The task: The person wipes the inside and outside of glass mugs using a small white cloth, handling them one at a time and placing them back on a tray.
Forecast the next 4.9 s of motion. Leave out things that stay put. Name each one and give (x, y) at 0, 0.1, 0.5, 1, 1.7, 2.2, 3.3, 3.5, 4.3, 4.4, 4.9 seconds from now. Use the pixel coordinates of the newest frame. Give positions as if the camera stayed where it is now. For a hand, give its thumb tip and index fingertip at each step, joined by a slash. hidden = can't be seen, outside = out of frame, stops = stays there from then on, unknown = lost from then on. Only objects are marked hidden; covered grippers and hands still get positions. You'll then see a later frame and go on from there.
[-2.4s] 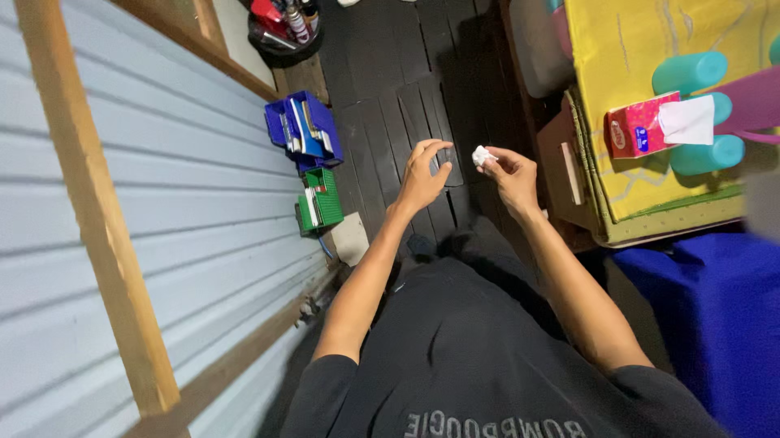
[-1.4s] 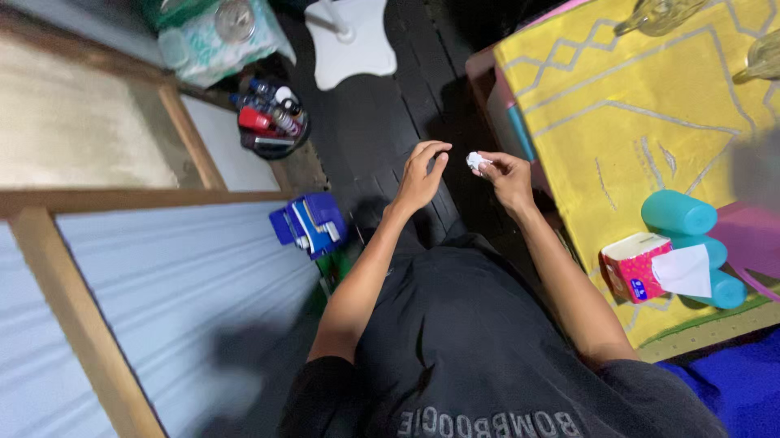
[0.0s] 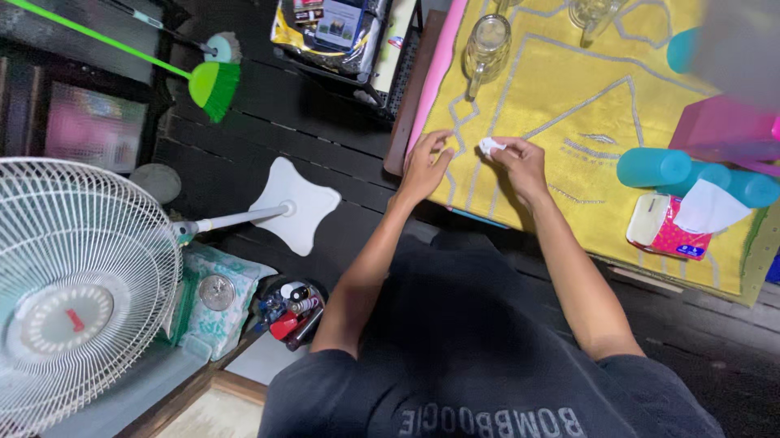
small crumpled white cloth: (490, 146) (493, 138) (523, 80) (503, 77) (500, 141) (498, 164) (474, 158) (503, 139) (503, 150) (498, 155) (504, 157)
clear glass mug: (486, 51) (486, 51) (486, 51) (491, 60) (490, 142) (489, 150) (481, 136) (482, 155) (475, 132) (475, 130) (478, 123)
left hand: (451, 151)/(449, 133) (456, 144)/(450, 119) (476, 96)/(462, 53) (484, 80)/(473, 13) (484, 134)/(500, 106) (483, 154)/(506, 108) (488, 118)/(501, 103) (491, 140)/(508, 118) (468, 100)/(488, 111) (465, 98)/(488, 110) (463, 87)/(492, 102)
right hand: (493, 150)/(492, 141) (496, 141)/(495, 131) (523, 87)/(529, 78) (501, 85)/(511, 69) (499, 146)/(510, 136) (501, 170)/(506, 158) (479, 172)/(476, 158) (509, 147)/(504, 143) (505, 158)/(510, 148) stops

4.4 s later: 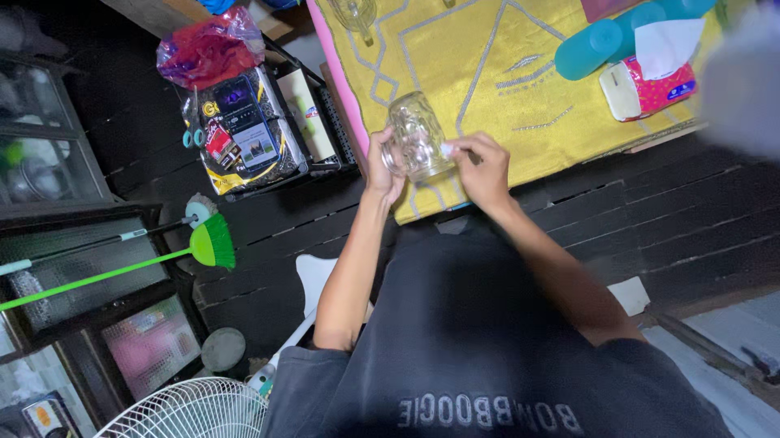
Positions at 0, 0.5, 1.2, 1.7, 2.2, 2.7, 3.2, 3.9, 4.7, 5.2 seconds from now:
small crumpled white cloth: (447, 150) (455, 144) (461, 139) (465, 136) (458, 127) (436, 113) (434, 123) (438, 124) (439, 131) (445, 132)
clear glass mug: (418, 137) (416, 132) (439, 143) (440, 135) (436, 131) (437, 147) (423, 136) (429, 159) (417, 144) (427, 148)
left hand: (386, 129)/(413, 120) (378, 124)/(410, 113) (411, 133)/(432, 113) (416, 127)/(418, 106) (444, 139)/(414, 107) (437, 153)/(428, 119) (424, 148)/(417, 122) (430, 148)/(431, 131) (409, 134)/(412, 117) (424, 139)/(418, 120)
right hand: (453, 152)/(451, 143) (453, 149)/(452, 140) (450, 140)/(447, 131) (467, 131)/(463, 128) (461, 130)/(458, 123) (447, 114)/(441, 107) (443, 125)/(436, 117) (447, 121)/(441, 119) (444, 137)/(441, 127) (453, 137)/(447, 127)

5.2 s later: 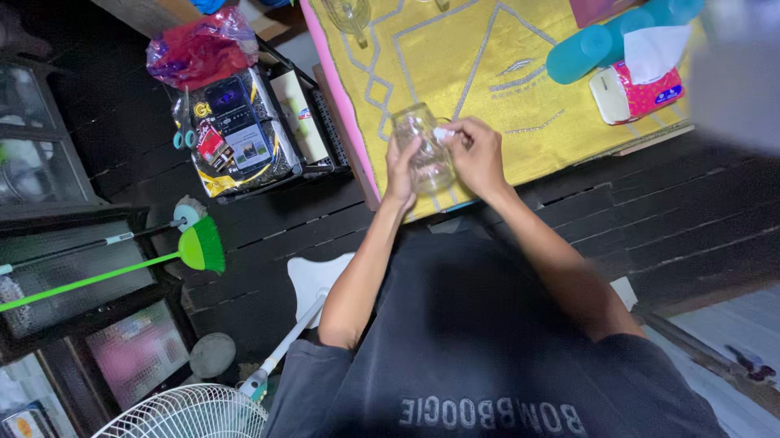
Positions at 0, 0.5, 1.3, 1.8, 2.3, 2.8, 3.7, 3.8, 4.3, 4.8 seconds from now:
small crumpled white cloth: (441, 133) (459, 125) (451, 140) (461, 130) (449, 136) (452, 133) (445, 137) (442, 148) (434, 161) (423, 177)
clear glass mug: (423, 148) (430, 154) (436, 155) (424, 160) (427, 165) (424, 163) (409, 146) (403, 142) (404, 137) (408, 144)
left hand: (420, 140)/(414, 121) (453, 167)/(426, 121) (453, 180)/(433, 128) (447, 169)/(421, 126) (430, 168)/(424, 128) (426, 169)/(422, 126) (399, 146)/(398, 119) (391, 140)/(391, 116) (383, 128)/(399, 118) (390, 134)/(396, 123)
right hand: (449, 138)/(443, 128) (465, 129)/(460, 118) (457, 140)/(451, 135) (463, 130)/(459, 125) (451, 137)/(445, 132) (453, 135)/(447, 130) (452, 139)/(447, 134) (450, 151)/(445, 145) (439, 172)/(440, 166) (423, 179)/(418, 174)

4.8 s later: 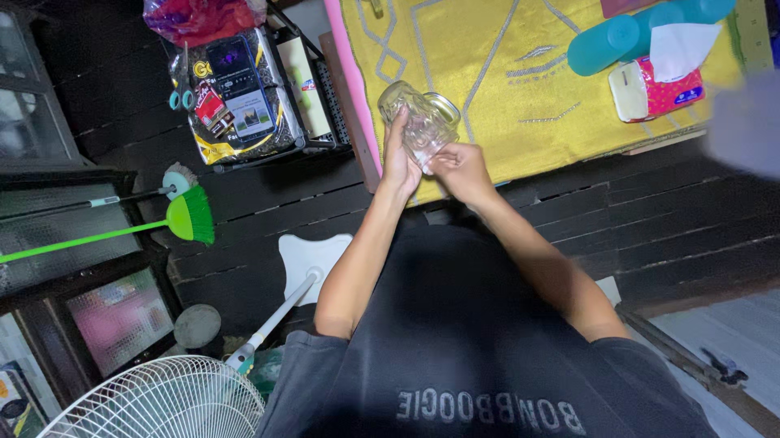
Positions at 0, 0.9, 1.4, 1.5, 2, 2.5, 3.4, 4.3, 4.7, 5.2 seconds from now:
small crumpled white cloth: (430, 161) (438, 141) (437, 160) (427, 156) (433, 159) (487, 129) hidden hidden hidden outside
clear glass mug: (418, 124) (421, 131) (425, 125) (425, 125) (418, 119) (434, 127) (578, 169) outside outside outside
left hand: (401, 112)/(407, 102) (400, 109)/(427, 121) (407, 110)/(430, 119) (407, 112)/(427, 122) (405, 106)/(407, 97) (435, 125)/(422, 90) (578, 177)/(587, 129) outside outside outside
right hand: (430, 163)/(425, 158) (449, 160)/(440, 145) (437, 166)/(439, 160) (434, 155)/(431, 151) (435, 162)/(435, 158) (490, 130)/(495, 112) (589, 171)/(585, 156) outside outside outside

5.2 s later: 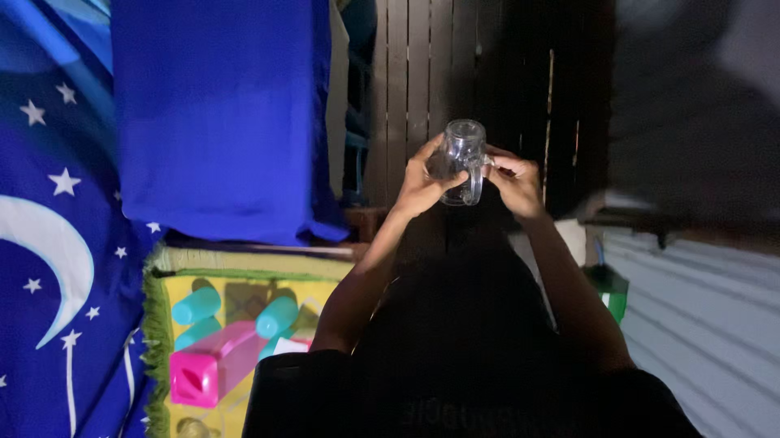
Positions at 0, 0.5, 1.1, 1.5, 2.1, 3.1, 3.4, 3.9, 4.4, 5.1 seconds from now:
small crumpled white cloth: (489, 161) (471, 52) outside outside outside outside outside outside outside outside
clear glass mug: (463, 162) (447, 60) outside outside outside outside outside outside outside outside
left hand: (468, 177)/(448, 132) (454, 74)/(426, 40) outside outside outside outside outside outside outside outside
right hand: (483, 166)/(480, 157) (470, 59)/(465, 49) outside outside outside outside outside outside outside outside

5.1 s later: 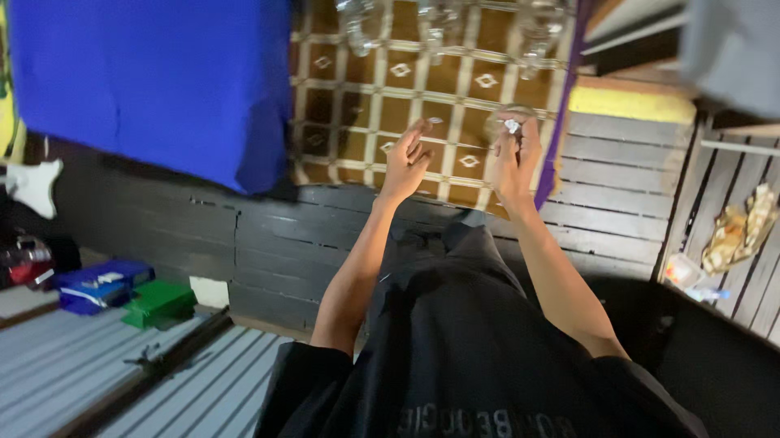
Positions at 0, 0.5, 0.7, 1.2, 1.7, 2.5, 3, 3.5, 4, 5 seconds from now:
small crumpled white cloth: (512, 125) (311, 174) (253, 200) (180, 230) (98, 224) outside outside outside outside outside
left hand: (429, 153)/(426, 122) (282, 200)/(268, 183) (234, 225)/(219, 212) (164, 259)/(146, 251) (83, 250)/(64, 246) outside outside outside outside outside
right hand: (506, 128)/(500, 119) (313, 174)/(304, 176) (256, 200)/(247, 198) (181, 231)/(176, 231) (97, 226)/(97, 225) outside outside outside outside outside

